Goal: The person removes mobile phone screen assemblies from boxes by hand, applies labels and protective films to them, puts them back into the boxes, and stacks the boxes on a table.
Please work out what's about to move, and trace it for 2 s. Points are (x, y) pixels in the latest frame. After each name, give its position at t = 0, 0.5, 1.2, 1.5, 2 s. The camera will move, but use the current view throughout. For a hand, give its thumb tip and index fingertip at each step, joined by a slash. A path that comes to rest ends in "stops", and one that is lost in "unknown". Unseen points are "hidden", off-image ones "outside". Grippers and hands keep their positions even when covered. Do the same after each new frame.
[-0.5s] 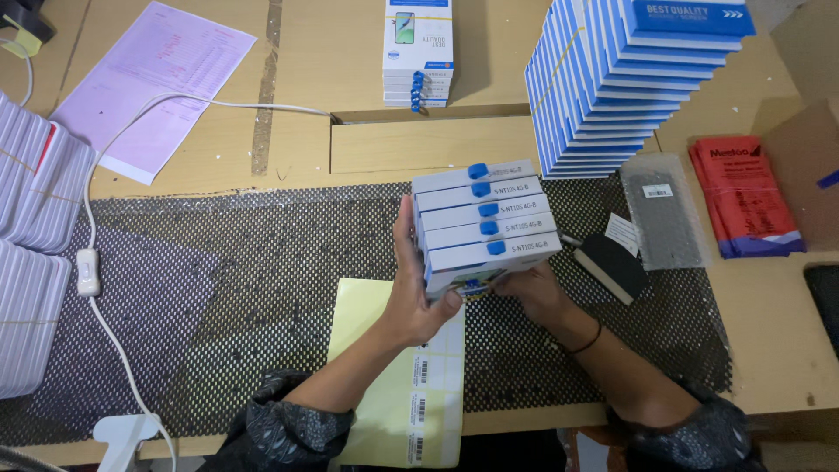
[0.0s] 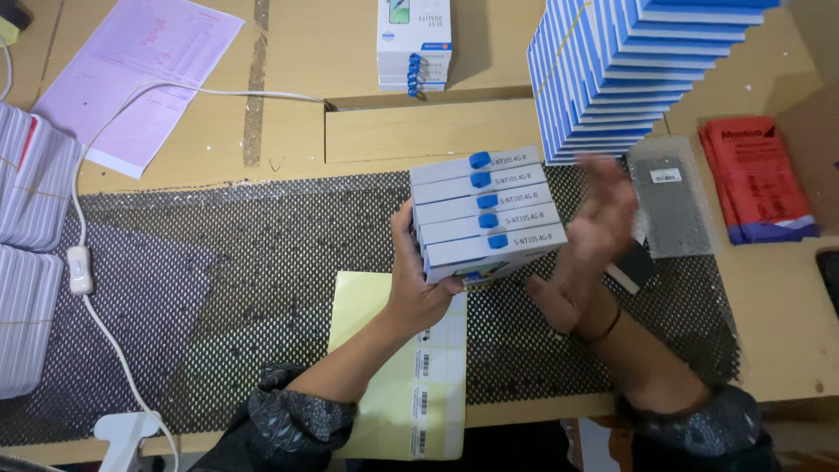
bundle of five white and blue screen boxes: (485, 216) (482, 209) (487, 212) (490, 217) (484, 243)
yellow rubber band: hidden hidden (478, 303) (471, 332) (427, 248)
left hand: (463, 297)/(418, 192) (448, 299)/(410, 189) (477, 276)/(416, 195) (474, 277)/(422, 200) (469, 277)/(426, 203)
right hand: (512, 266)/(519, 241) (497, 277)/(464, 280) (494, 332)/(506, 324) (478, 411)/(493, 406) (407, 220)/(436, 248)

